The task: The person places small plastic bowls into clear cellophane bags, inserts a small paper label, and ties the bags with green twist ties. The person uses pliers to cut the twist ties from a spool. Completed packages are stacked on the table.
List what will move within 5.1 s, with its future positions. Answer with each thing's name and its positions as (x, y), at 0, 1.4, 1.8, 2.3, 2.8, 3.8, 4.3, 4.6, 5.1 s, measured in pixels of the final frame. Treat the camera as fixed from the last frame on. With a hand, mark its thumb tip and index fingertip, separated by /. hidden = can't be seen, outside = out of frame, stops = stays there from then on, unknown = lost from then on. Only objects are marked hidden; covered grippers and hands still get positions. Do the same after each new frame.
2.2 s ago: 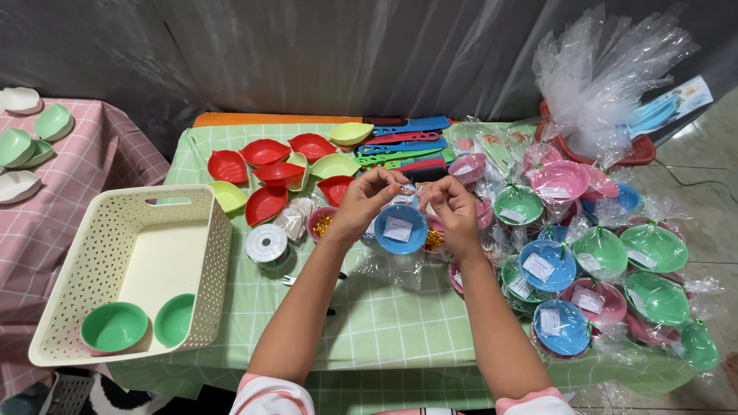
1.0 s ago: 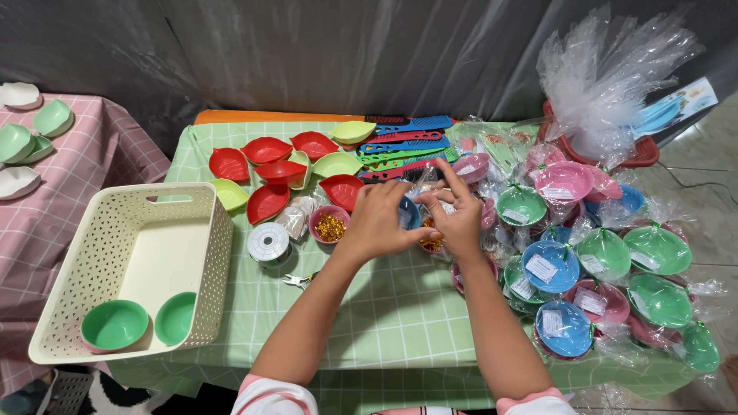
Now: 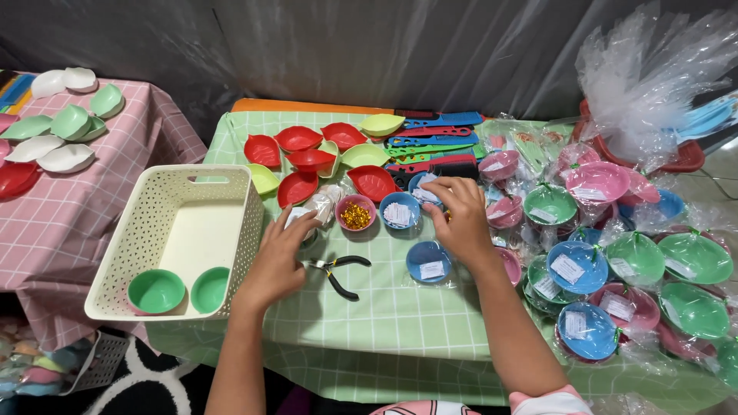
black and yellow pliers: (337, 271) (337, 271) (337, 271) (330, 271) (343, 246) (325, 245) (328, 248) (330, 245) (338, 254)
white twist tie spool: (301, 225) (288, 239) (287, 239) (288, 237) stops
green twist tie: hidden hidden (319, 235) (313, 227) (310, 221) (309, 222) (314, 230) (317, 226) (321, 225)
left hand: (293, 269)/(322, 224) (303, 256)/(309, 234) (312, 248)/(311, 249) (302, 247)/(304, 244) (302, 245)/(301, 240) (298, 244)/(298, 239) (305, 244)/(303, 242) (302, 242)/(305, 242) (315, 229)/(318, 228)
right hand: (426, 204)/(420, 184) (309, 237)/(308, 235) (329, 224)/(328, 192) (326, 299)/(336, 250) (338, 256)/(337, 247) (317, 248)/(319, 241) (315, 250)/(325, 247) (318, 246)/(328, 253) (332, 258)/(345, 253)

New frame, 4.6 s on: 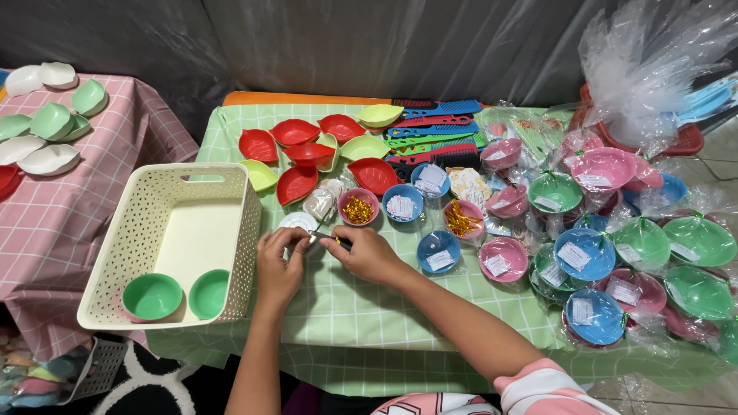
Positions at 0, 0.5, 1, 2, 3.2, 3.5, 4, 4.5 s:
blue bowl with label in cellophane bag: (438, 252) (438, 252) (438, 252) (433, 231) (433, 208) (427, 199) (426, 220) (425, 204)
black and yellow pliers: (337, 240) (345, 249) (344, 263) (353, 256) stops
green twist tie: (321, 221) (325, 220) (346, 224) (458, 284) stops
left hand: (307, 238)/(310, 238) (320, 225)/(324, 223) (344, 227)/(344, 224) (429, 202)/(439, 188) (438, 182)/(438, 177) (433, 180)/(431, 169) (430, 166)/(421, 169) (429, 178)/(426, 177)
right hand: (323, 242)/(334, 249) (338, 254)/(350, 248) (339, 275)/(343, 255) (467, 242)/(464, 239) (465, 160)/(462, 164) (447, 170)/(434, 167) (429, 189)/(418, 195) (437, 176)/(423, 186)

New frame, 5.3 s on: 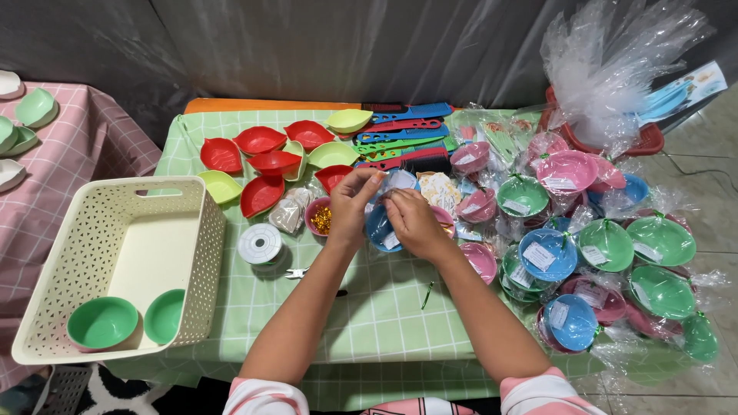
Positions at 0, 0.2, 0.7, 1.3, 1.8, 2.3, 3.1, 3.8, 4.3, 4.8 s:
blue bowl with label in cellophane bag: (384, 228) (384, 227) (390, 213) (398, 212) (399, 218) (400, 215) (401, 219) (400, 226) (399, 224) (401, 217)
left hand: (379, 175)/(383, 172) (397, 188)/(381, 163) (388, 188)/(378, 180) (396, 190)/(398, 186) (392, 185)/(393, 185) (394, 192)/(394, 185) (393, 193)/(394, 183) (403, 201)/(397, 176) (399, 185)/(387, 165) (401, 202)/(405, 190)
right hand: (387, 202)/(379, 206) (385, 205)/(383, 210) (404, 189)/(395, 191) (409, 187)/(404, 193) (398, 196)/(395, 201) (404, 189)/(395, 194) (399, 195)/(398, 197) (395, 203)/(396, 207) (400, 202)/(397, 208) (401, 193)/(386, 174)

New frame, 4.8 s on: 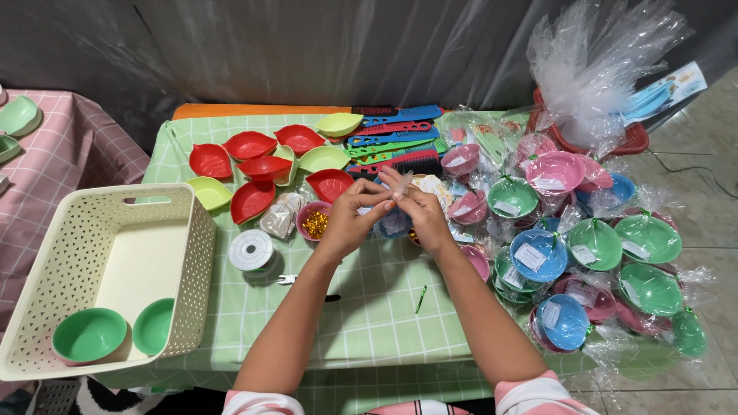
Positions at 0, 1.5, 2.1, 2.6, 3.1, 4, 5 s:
blue bowl with label in cellophane bag: (393, 219) (389, 225) (386, 223) (387, 225) (387, 224) (382, 243) (378, 226)
green twist tie: (421, 299) (419, 304) (417, 302) (427, 207) (395, 195) (395, 216) (379, 201)
left hand: (393, 205)/(397, 192) (385, 197)/(385, 196) (382, 196)/(385, 191) (387, 199)/(386, 188) (388, 198)/(387, 188) (394, 218)/(393, 191) (374, 206)/(372, 189)
right hand: (393, 196)/(377, 177) (432, 295)/(407, 278) (436, 294)/(429, 297) (434, 208)/(430, 205) (403, 196)/(398, 176) (395, 228)/(395, 206) (406, 212)/(386, 204)

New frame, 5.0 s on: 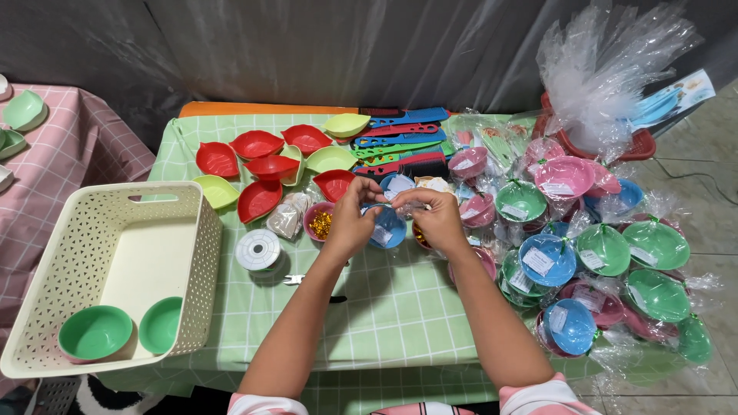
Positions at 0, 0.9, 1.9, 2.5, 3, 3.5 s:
blue bowl with label in cellophane bag: (385, 228) (401, 233) (404, 227) (397, 219) (399, 219) (399, 232)
left hand: (381, 209)/(380, 191) (387, 214)/(388, 206) (397, 197)/(395, 192) (385, 196)/(385, 190) (385, 195)/(382, 186) (376, 202)/(389, 201)
right hand: (414, 215)/(394, 207) (403, 202)/(399, 199) (396, 201)/(404, 177) (385, 215)/(391, 203) (388, 206)/(388, 204) (394, 200)/(392, 206)

